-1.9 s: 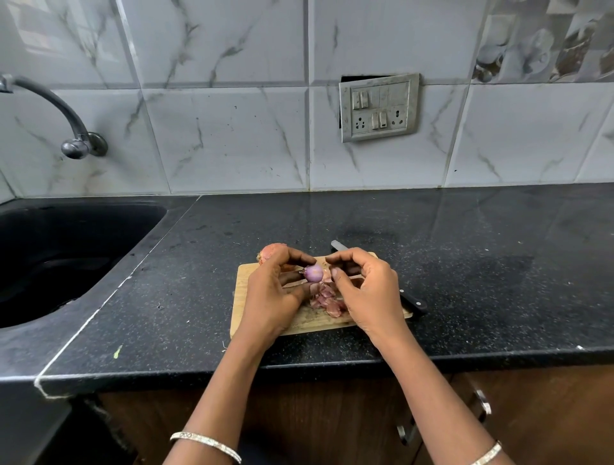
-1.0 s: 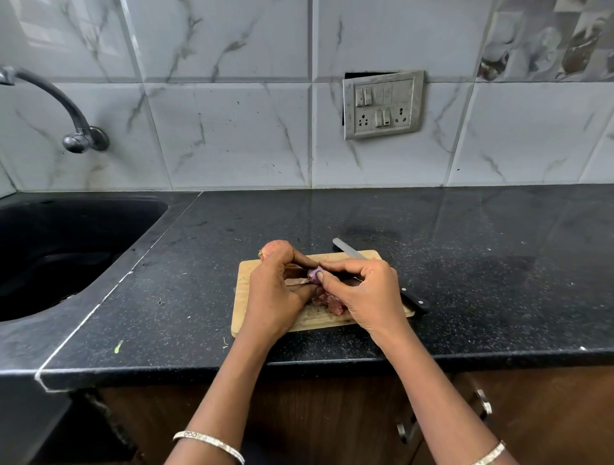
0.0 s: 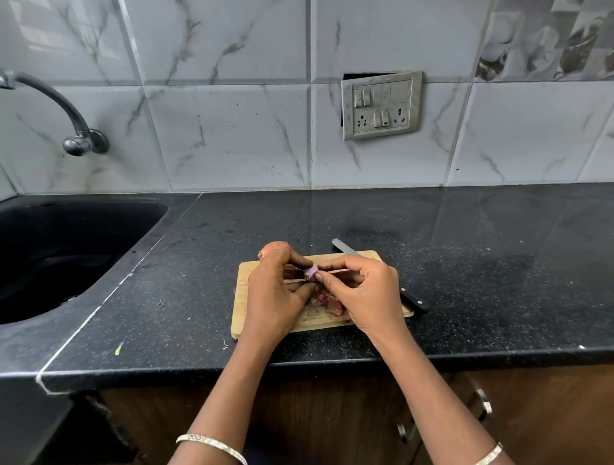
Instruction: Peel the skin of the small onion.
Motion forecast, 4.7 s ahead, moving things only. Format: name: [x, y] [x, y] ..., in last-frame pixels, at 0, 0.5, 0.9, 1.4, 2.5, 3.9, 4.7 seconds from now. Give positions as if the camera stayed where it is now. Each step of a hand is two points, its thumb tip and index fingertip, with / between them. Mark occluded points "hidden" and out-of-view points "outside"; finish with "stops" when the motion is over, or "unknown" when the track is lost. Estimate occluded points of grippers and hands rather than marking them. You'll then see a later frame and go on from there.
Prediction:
left hand: [316, 281]/[308, 268] [321, 282]/[310, 262] [311, 270]/[315, 251] [308, 264]/[318, 254] [307, 262]/[322, 269] [313, 272]/[320, 257] [317, 280]/[315, 261]
right hand: [319, 274]/[316, 265] [336, 264]/[336, 262] [346, 268]/[335, 258] [322, 270]/[323, 257] [325, 268]/[323, 259] [338, 267]/[333, 258] [324, 267]/[321, 263]

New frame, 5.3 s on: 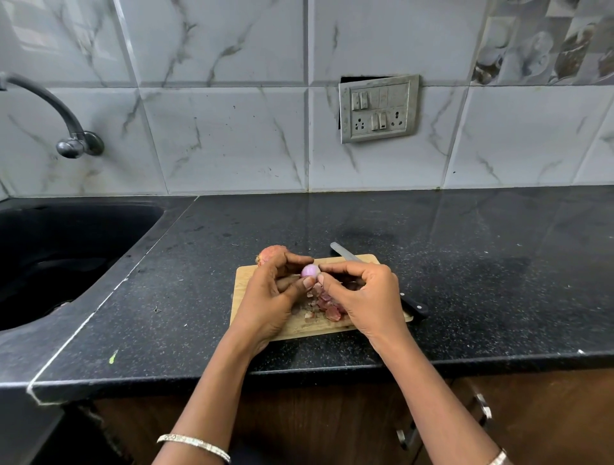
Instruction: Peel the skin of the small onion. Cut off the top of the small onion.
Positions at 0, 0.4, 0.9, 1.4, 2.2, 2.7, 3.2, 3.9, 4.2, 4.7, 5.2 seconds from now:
small purple onion: [311, 273] [313, 274] [308, 278] [308, 279] [307, 278] [298, 302] stops
black-handled knife: [377, 279] [377, 279] [377, 279] [377, 279] [369, 248] [328, 309] [327, 316] [326, 322] [327, 324] [321, 320] [320, 318]
left hand: [315, 279]/[313, 263] [318, 279]/[316, 262] [315, 291]/[313, 266] [315, 291]/[312, 268] [312, 286]/[310, 267] [301, 307]/[300, 292] [302, 306]/[301, 292] stops
right hand: [320, 273]/[319, 266] [332, 272]/[328, 267] [350, 278]/[330, 263] [344, 269]/[339, 259] [370, 278]/[382, 269] [340, 327]/[331, 300] [338, 335]/[329, 292] [338, 336]/[327, 293] [339, 336]/[328, 290] [331, 332]/[322, 289] [328, 337]/[320, 290]

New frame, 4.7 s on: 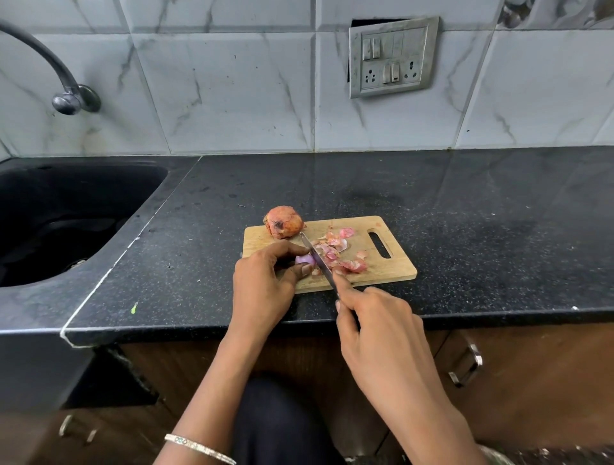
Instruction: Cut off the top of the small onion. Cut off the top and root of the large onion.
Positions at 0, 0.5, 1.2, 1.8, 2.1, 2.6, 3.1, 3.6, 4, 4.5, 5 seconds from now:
small purple onion: [304, 261] [304, 260] [304, 261] [305, 247] [307, 245] [266, 238] [267, 257] hidden hidden hidden [265, 255]
large reddish-brown onion: [284, 222] [284, 222] [284, 222] [284, 222] [284, 222] [284, 222] [284, 222] [281, 223] [284, 223] [319, 222] [324, 237]
black-handled knife: [328, 276] [328, 274] [342, 270] [343, 211] [336, 211] [339, 201] [337, 202] [327, 206] [363, 196] [359, 190] [366, 209]
pile of pink onion peels: [340, 251] [340, 251] [340, 251] [340, 251] [340, 251] [330, 251] [359, 241] [415, 233] stops
left hand: [310, 263]/[306, 251] [311, 261]/[305, 250] [310, 265]/[304, 252] [313, 259]/[309, 232] [316, 257]/[311, 229] [275, 238]/[270, 226] [275, 258]/[261, 246] [290, 230]/[264, 211] [296, 233]/[275, 207] [333, 237]/[321, 202] [332, 248]/[319, 218]
right hand: [338, 287]/[330, 247] [335, 292]/[328, 248] [350, 284]/[340, 248] [321, 235]/[327, 241] [316, 235]/[321, 246] [331, 234]/[322, 229] [321, 227]/[318, 227] [309, 223]/[306, 226] [347, 213]/[344, 216] [339, 212]/[335, 212] [346, 234]/[343, 230]

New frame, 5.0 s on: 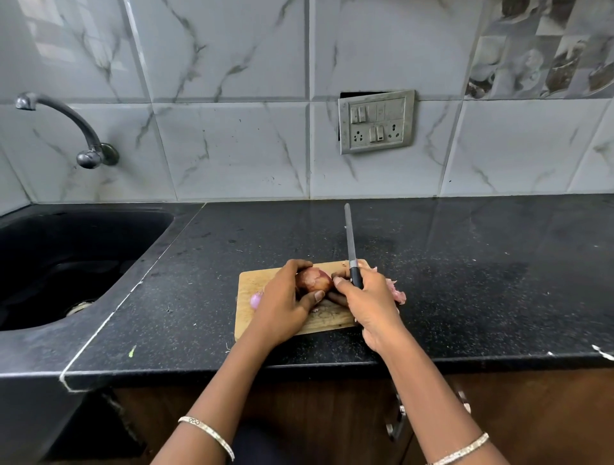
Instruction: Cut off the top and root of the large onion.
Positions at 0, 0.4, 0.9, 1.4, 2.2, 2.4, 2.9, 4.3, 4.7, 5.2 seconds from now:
black-handled knife: [352, 257] [366, 270] [347, 297] [336, 282] [356, 267] [346, 254] [349, 244] [342, 252] [367, 249] [370, 249]
left hand: [320, 293]/[309, 264] [320, 287]/[313, 263] [319, 284]/[320, 260] [316, 284]/[322, 260] [319, 286]/[319, 264] [317, 287]/[314, 264] [325, 293]/[318, 263] [333, 297]/[321, 269] [329, 297]/[317, 271] [328, 297]/[327, 267]
right hand: [334, 280]/[331, 276] [358, 281]/[360, 277] [352, 303]/[348, 273] [342, 286]/[337, 270] [348, 281]/[353, 279] [334, 264]/[339, 271] [327, 261]/[331, 262] [312, 271]/[327, 268] [346, 264]/[348, 268] [347, 270]/[353, 270]

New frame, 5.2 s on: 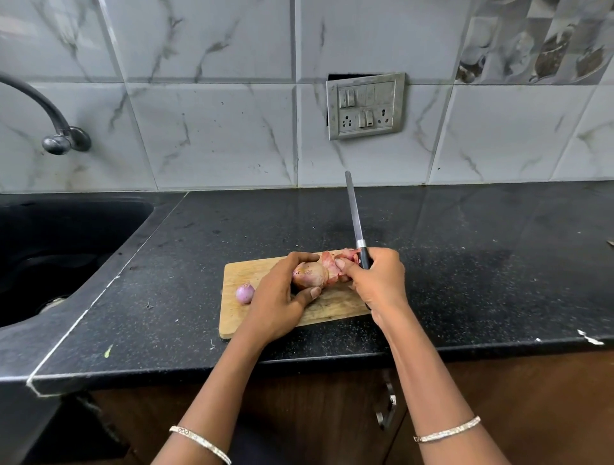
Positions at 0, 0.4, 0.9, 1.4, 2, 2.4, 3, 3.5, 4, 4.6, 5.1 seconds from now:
black-handled knife: [360, 238] [380, 232] [338, 246] [364, 242] [345, 251] [372, 246] [343, 277] [339, 286] [337, 284] stops
left hand: [317, 288]/[316, 257] [315, 288]/[312, 258] [327, 293]/[312, 262] [319, 290]/[308, 262] [317, 282]/[311, 256] [311, 275]/[310, 253] [316, 287]/[314, 255] stops
right hand: [336, 260]/[343, 261] [359, 246]/[367, 248] [326, 259]/[335, 274] [349, 256]/[352, 266] [329, 274]/[334, 281] [358, 267]/[363, 264] [346, 286]/[338, 254] [347, 294]/[339, 266] [342, 293]/[334, 263] [337, 286]/[330, 257] [338, 289]/[332, 259]

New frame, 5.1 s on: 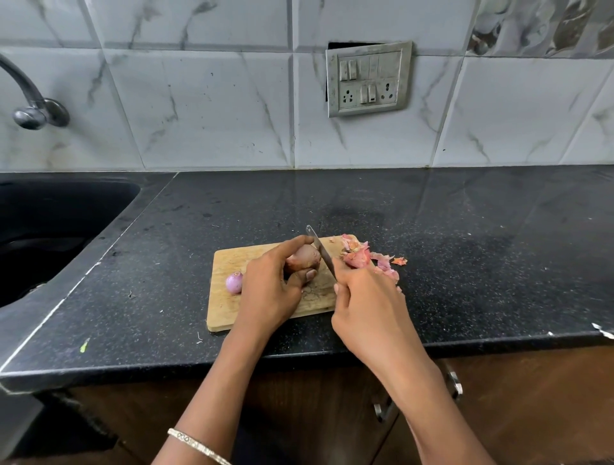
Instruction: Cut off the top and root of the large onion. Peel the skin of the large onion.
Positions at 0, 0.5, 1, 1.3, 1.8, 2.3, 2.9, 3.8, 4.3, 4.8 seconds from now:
large reddish-brown onion: [303, 258] [304, 261] [303, 263] [305, 261] [302, 258] [301, 257] [295, 254] [302, 259] [301, 254] [311, 245]
black-handled knife: [332, 270] [334, 273] [334, 276] [328, 265] [336, 276] [367, 257] stops
left hand: [309, 273]/[311, 239] [310, 275]/[313, 239] [308, 274]/[313, 237] [307, 274]/[311, 236] [308, 273]/[311, 238] [312, 270]/[295, 244] [311, 269]/[296, 235] [317, 274]/[297, 241] [314, 274]/[293, 236] [306, 258]/[308, 223]
right hand: [337, 279]/[331, 246] [339, 285]/[333, 248] [340, 295]/[334, 249] [333, 281]/[325, 250] [339, 277]/[333, 250] [358, 252]/[361, 242] [302, 251]/[306, 240] [358, 235]/[367, 207] [301, 250]/[302, 231] [314, 240]/[316, 230]

